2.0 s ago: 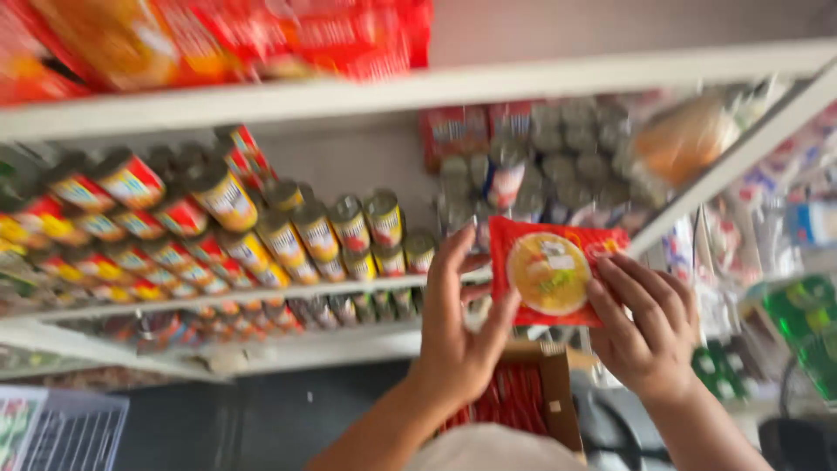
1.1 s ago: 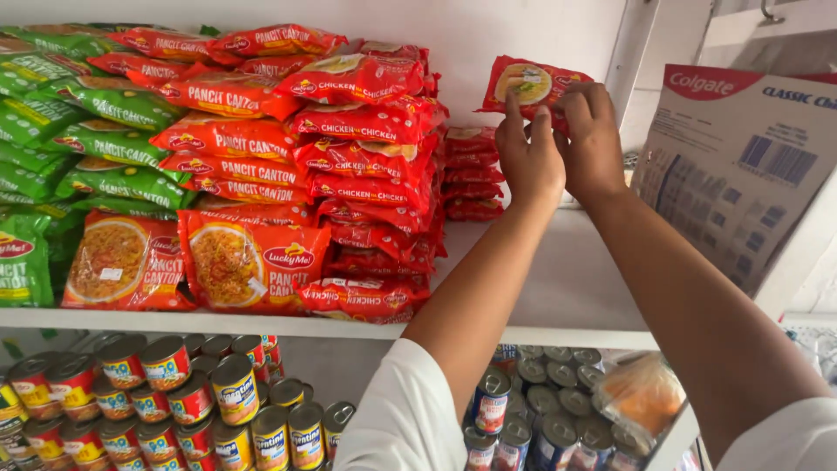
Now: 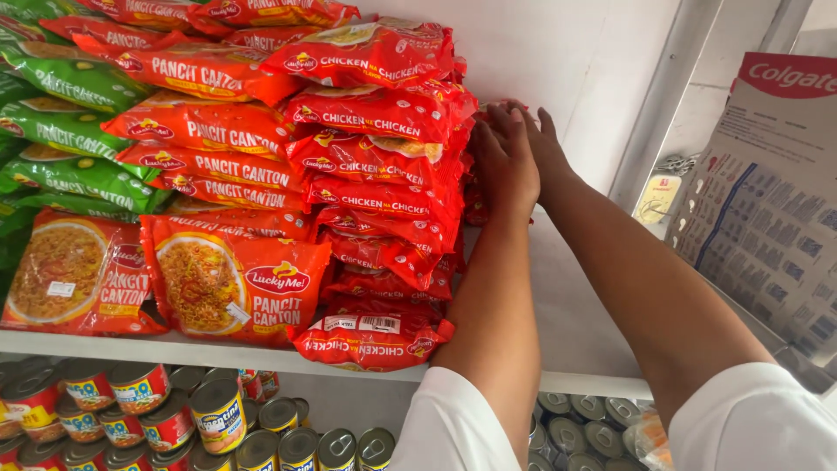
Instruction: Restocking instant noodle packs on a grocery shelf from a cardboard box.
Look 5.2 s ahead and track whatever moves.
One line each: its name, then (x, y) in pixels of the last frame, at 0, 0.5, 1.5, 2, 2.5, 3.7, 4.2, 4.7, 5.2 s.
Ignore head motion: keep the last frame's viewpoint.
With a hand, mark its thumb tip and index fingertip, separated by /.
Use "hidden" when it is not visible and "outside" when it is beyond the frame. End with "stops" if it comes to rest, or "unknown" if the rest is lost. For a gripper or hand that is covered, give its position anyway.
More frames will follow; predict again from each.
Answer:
red chicken noodle pack: (502, 113) (474, 116) stops
left hand: (524, 111)/(494, 107) (533, 113)/(473, 109) outside outside outside outside outside outside outside
right hand: (484, 168)/(478, 116) (487, 159)/(489, 100) outside outside outside outside outside outside outside

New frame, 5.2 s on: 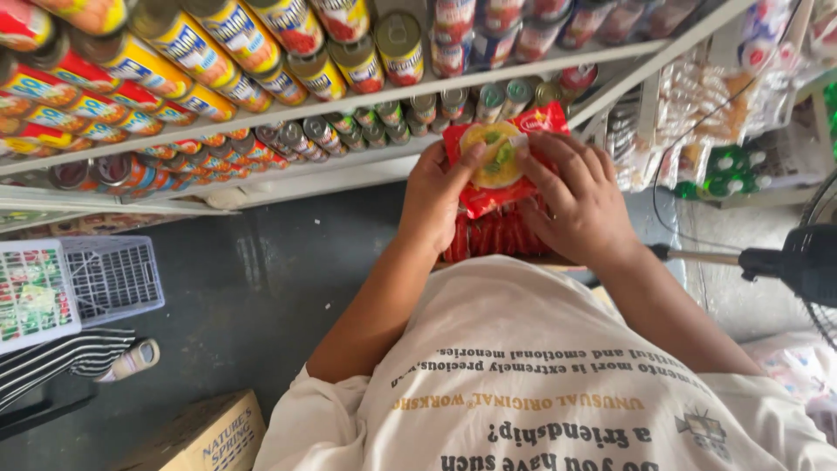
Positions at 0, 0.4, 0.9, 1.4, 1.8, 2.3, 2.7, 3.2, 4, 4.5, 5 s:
red chicken noodle pack: (504, 157) (619, 95) hidden hidden hidden hidden hidden hidden hidden hidden hidden
left hand: (472, 146)/(476, 136) (573, 217)/(538, 134) unknown
right hand: (532, 195)/(523, 146) (635, 139)/(698, 84) unknown

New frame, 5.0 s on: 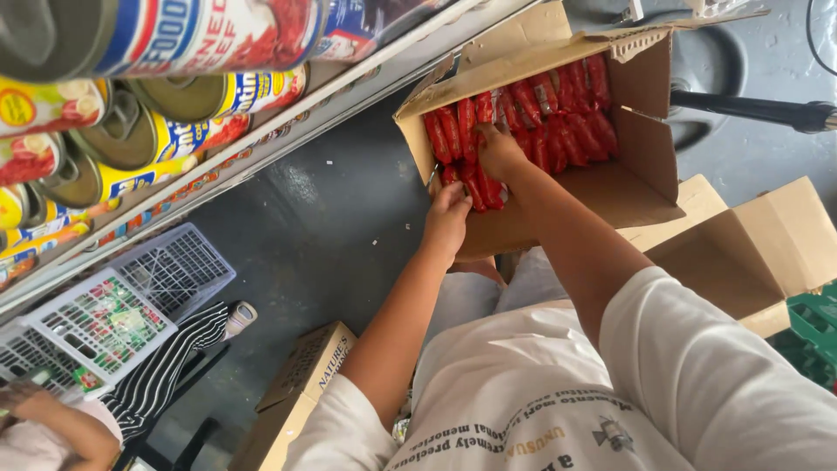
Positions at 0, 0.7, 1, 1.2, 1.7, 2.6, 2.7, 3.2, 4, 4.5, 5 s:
red chicken noodle pack: (487, 118) (516, 133) (534, 178) (534, 180) (538, 182) (539, 154) (531, 155) (505, 162) hidden hidden hidden
left hand: (468, 195)/(463, 181) (492, 158)/(461, 114) (512, 150)/(516, 151) (494, 158)/(498, 165) (485, 173)/(489, 174) (493, 184)/(498, 159) (492, 188)/(493, 161) (502, 205)/(486, 170) unknown
right hand: (479, 144)/(476, 124) (541, 161)/(536, 143) (561, 177)/(575, 160) (582, 152)/(573, 144) (586, 142)/(610, 137) (601, 168)/(601, 147) (608, 166)/(605, 155) (508, 261)/(551, 181) unknown

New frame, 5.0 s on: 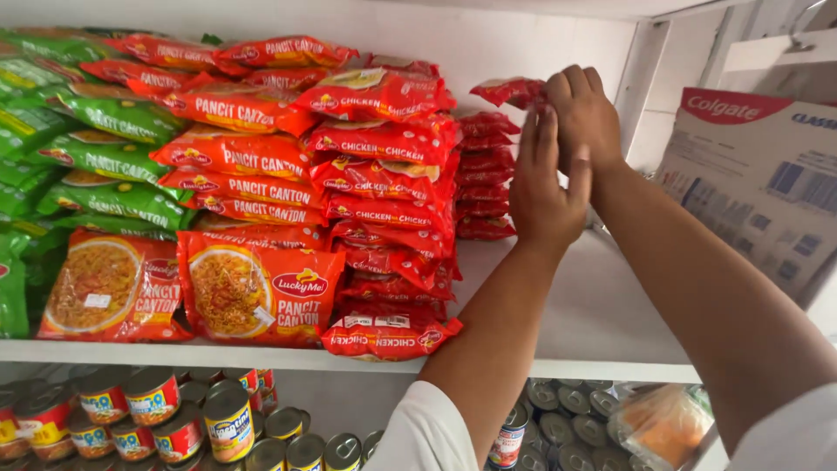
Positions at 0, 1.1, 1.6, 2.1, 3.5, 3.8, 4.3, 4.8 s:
red chicken noodle pack: (517, 94) (487, 107) hidden hidden hidden hidden hidden hidden
left hand: (581, 153)/(548, 110) (539, 143)/(515, 131) (589, 137)/(553, 109) unknown
right hand: (545, 117)/(554, 99) (496, 143)/(491, 96) (580, 168)/(578, 127) outside outside outside outside outside

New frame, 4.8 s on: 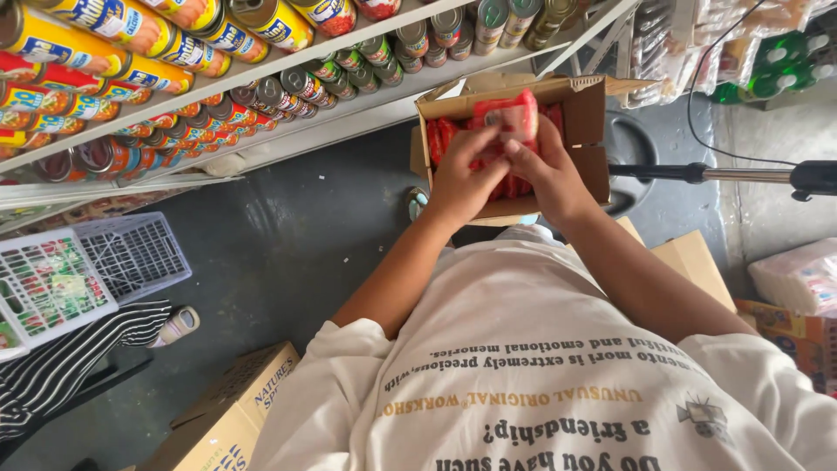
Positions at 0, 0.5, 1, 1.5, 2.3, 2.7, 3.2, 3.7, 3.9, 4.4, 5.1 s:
red chicken noodle pack: (505, 120) (504, 159) (503, 130) (462, 100) hidden hidden hidden hidden hidden hidden hidden
left hand: (509, 157)/(501, 127) (477, 141)/(487, 132) (495, 148)/(493, 123) (472, 130)/(494, 82) unknown
right hand: (520, 144)/(521, 118) (571, 120)/(549, 117) (534, 139)/(535, 101) (658, 12)/outside unknown

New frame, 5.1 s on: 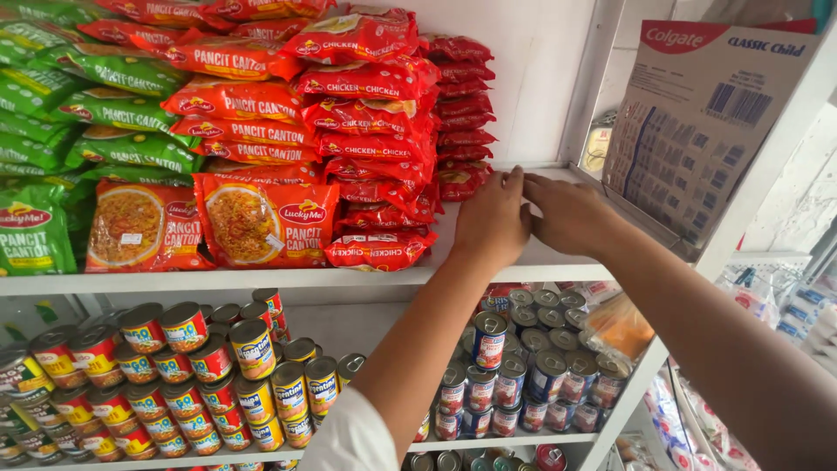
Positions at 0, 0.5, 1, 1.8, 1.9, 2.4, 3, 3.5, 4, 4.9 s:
red chicken noodle pack: hidden hidden hidden outside outside outside outside (491, 461) (501, 460) (535, 384)
left hand: (525, 212)/(515, 169) (514, 440)/(509, 382) outside outside outside outside (475, 468)/(478, 464) (476, 448)/(476, 450) (470, 453)/(476, 448) (524, 436)/(540, 400)
right hand: (524, 221)/(513, 180) (508, 445)/(497, 378) outside outside outside outside/(513, 457) (524, 456)/(529, 456) outside/(512, 448) (550, 457)/(528, 457) (591, 404)/(570, 373)

